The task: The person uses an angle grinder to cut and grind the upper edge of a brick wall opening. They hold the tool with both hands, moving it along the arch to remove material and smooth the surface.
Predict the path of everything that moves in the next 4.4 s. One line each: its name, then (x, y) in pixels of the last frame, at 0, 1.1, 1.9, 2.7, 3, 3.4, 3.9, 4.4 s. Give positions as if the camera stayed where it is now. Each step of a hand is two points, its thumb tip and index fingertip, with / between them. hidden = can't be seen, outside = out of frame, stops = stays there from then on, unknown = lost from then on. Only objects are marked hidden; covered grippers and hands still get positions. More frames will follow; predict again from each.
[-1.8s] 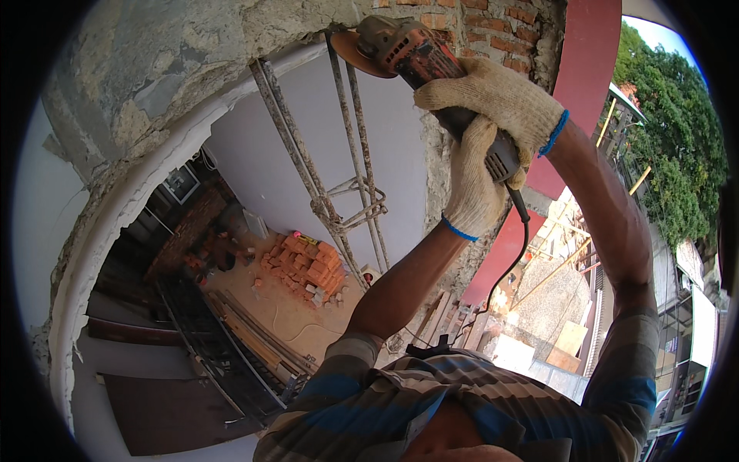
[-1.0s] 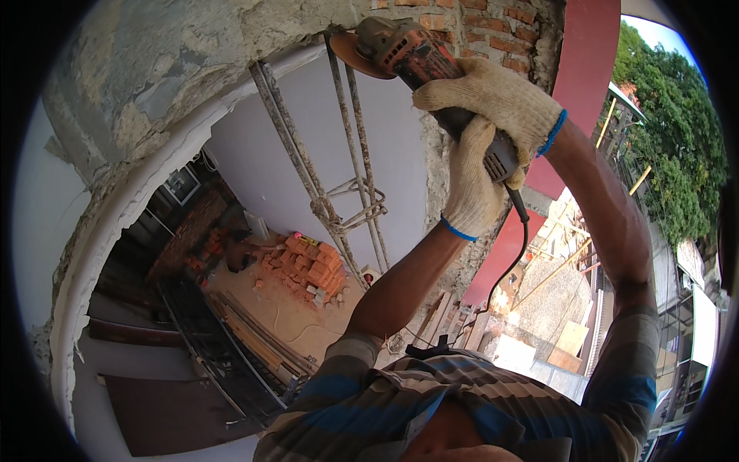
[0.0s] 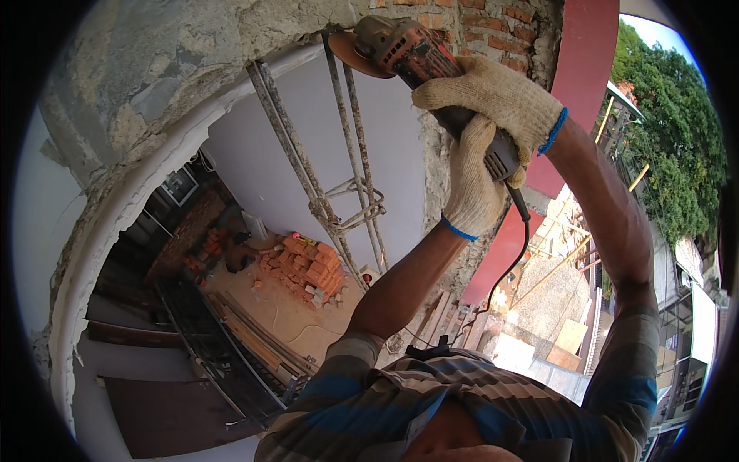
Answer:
right hand: (440, 107)/(414, 104) (443, 108)/(411, 105) (429, 117)/(422, 111) (427, 116)/(416, 106) (421, 117)/(420, 106) (436, 116)/(404, 108) (418, 119)/(431, 108) (429, 119)/(418, 107)

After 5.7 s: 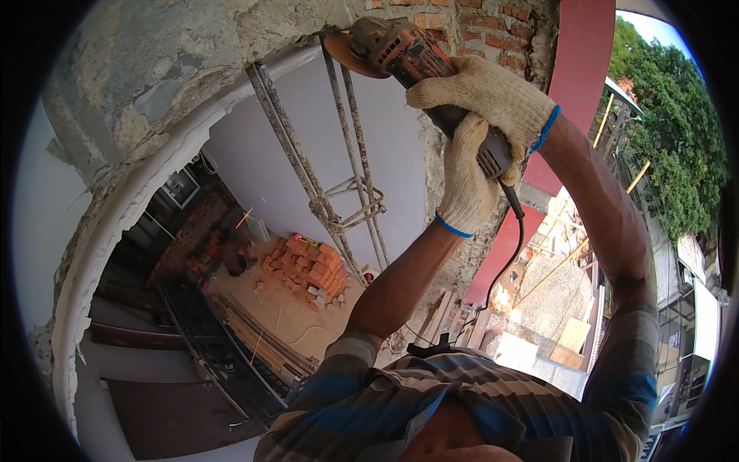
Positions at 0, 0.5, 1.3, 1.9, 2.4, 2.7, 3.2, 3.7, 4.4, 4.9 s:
red and black corded angle grinder: (426, 69) (426, 68) (420, 69) (415, 67) (447, 125) (455, 180) (455, 227) (456, 243) (462, 256) (457, 265)
left hand: (465, 109)/(495, 118) (467, 110)/(497, 118) (458, 112)/(488, 120) (458, 110)/(489, 119) (480, 173)/(498, 181) (478, 224)/(487, 231) (475, 266)/(478, 272) (472, 280)/(477, 285) (474, 289)/(475, 295) (467, 296)/(464, 294)
right hand: (431, 112)/(410, 103) (434, 111)/(408, 104) (440, 116)/(406, 104) (433, 112)/(398, 100) (436, 155)/(448, 151) (447, 197)/(449, 193) (446, 240)/(446, 236) (450, 255)/(448, 254) (461, 263)/(457, 264) (456, 268)/(453, 272)

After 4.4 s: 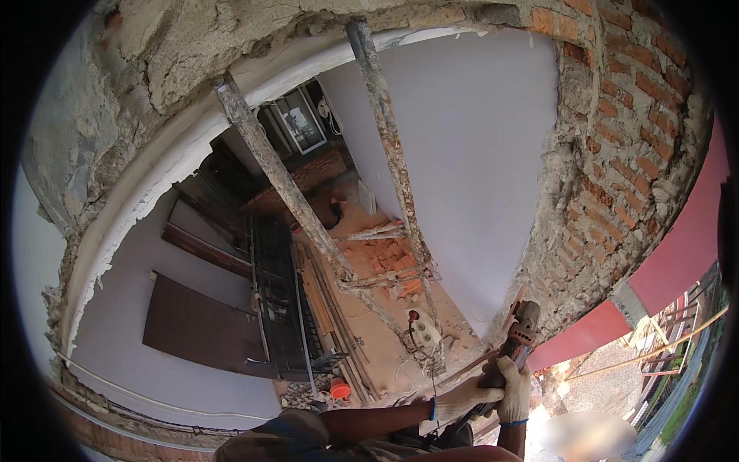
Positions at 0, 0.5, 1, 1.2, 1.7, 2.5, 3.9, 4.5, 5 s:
red and black corded angle grinder: (512, 350) (507, 350) (504, 352) (507, 349) (522, 341) (529, 343) (540, 320) (546, 288) (549, 185)
left hand: (500, 391)/(500, 396) (496, 387)/(498, 381) (493, 385)/(497, 379) (497, 383)/(501, 379) (514, 377)/(506, 384) (517, 382)/(514, 386) (529, 377)/(535, 373) (543, 363)/(548, 360) (581, 305)/(599, 315)
right hand: (503, 360)/(501, 355) (501, 356)/(498, 356) (498, 354)/(492, 363) (502, 352)/(495, 357) (518, 346)/(512, 345) (522, 350)/(519, 344) (522, 336)/(527, 317) (521, 306)/(532, 283) (505, 240)/(539, 219)

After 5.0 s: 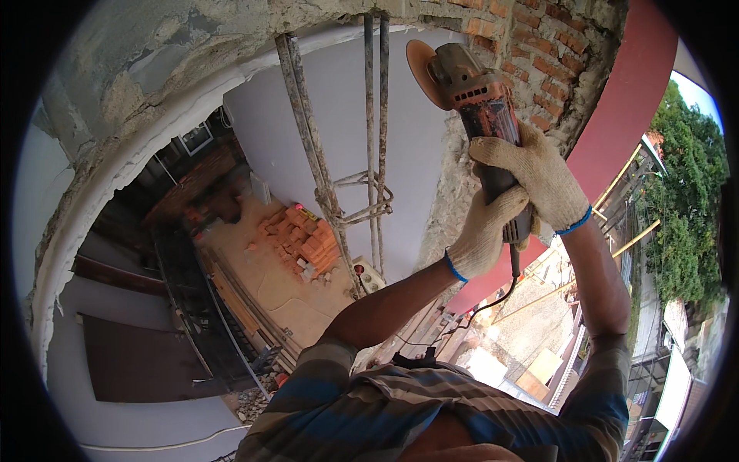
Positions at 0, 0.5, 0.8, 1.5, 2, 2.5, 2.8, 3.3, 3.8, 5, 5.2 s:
red and black corded angle grinder: (487, 125) (477, 105) (472, 102) (466, 95) stops
left hand: (519, 188)/(530, 197) (505, 169)/(527, 178) (497, 163)/(524, 179) (491, 158)/(523, 176) (491, 158)/(522, 173) (490, 156)/(522, 172) (488, 156)/(519, 172) (490, 160)/(521, 178) (484, 157)/(515, 176) stops
right hand: (476, 150)/(480, 146) (476, 146)/(464, 128) (456, 134)/(466, 123) (447, 121)/(463, 121) (446, 125)/(467, 123) (451, 125)/(464, 122) (440, 132)/(457, 120) (470, 155)/(449, 119) (440, 131)/(459, 129) (441, 134)/(454, 127) (442, 122)/(456, 127)

